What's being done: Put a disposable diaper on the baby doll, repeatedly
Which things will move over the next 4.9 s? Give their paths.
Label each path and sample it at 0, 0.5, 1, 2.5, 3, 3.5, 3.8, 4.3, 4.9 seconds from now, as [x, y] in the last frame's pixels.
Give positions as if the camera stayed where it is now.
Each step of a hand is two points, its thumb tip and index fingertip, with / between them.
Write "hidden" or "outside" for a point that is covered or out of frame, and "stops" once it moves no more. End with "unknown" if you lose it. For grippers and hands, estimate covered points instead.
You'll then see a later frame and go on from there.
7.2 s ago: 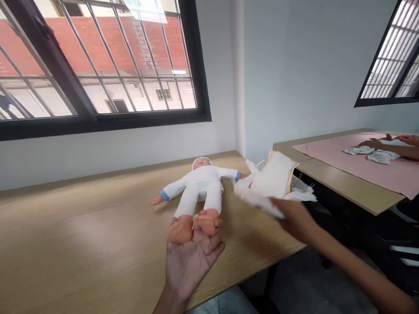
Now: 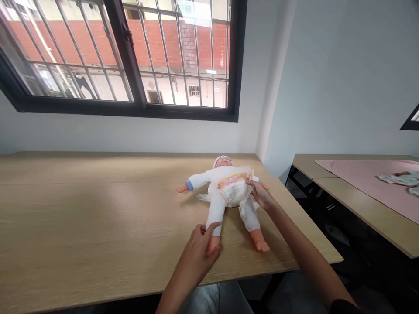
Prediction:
white disposable diaper: [234, 190] [235, 183] [240, 180] [233, 187] stops
right hand: [246, 182]/[242, 181] [244, 175]/[240, 174] [250, 172]/[247, 174] [246, 177]/[244, 178] [244, 180]/[244, 180] [245, 180]/[246, 181] [252, 178]/[249, 181] [248, 176]/[248, 180] [249, 180]/[252, 176]

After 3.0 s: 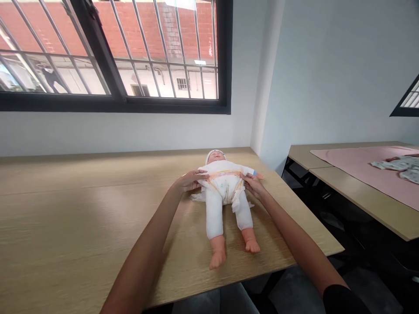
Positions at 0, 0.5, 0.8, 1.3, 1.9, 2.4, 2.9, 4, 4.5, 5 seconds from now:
left hand: [210, 177]/[210, 175] [206, 177]/[204, 177] [204, 177]/[200, 179] [210, 171]/[205, 174] [215, 181]/[211, 176] [214, 183]/[211, 176] [214, 182]/[211, 176] [237, 170]/[235, 173] [236, 172]/[234, 175] [235, 173]/[234, 176]
right hand: [239, 175]/[240, 175] [241, 175]/[242, 176] [248, 173]/[245, 176] [244, 171]/[245, 175] [246, 175]/[248, 171] [248, 173]/[250, 170] [247, 172]/[250, 170] [241, 172]/[246, 164] stops

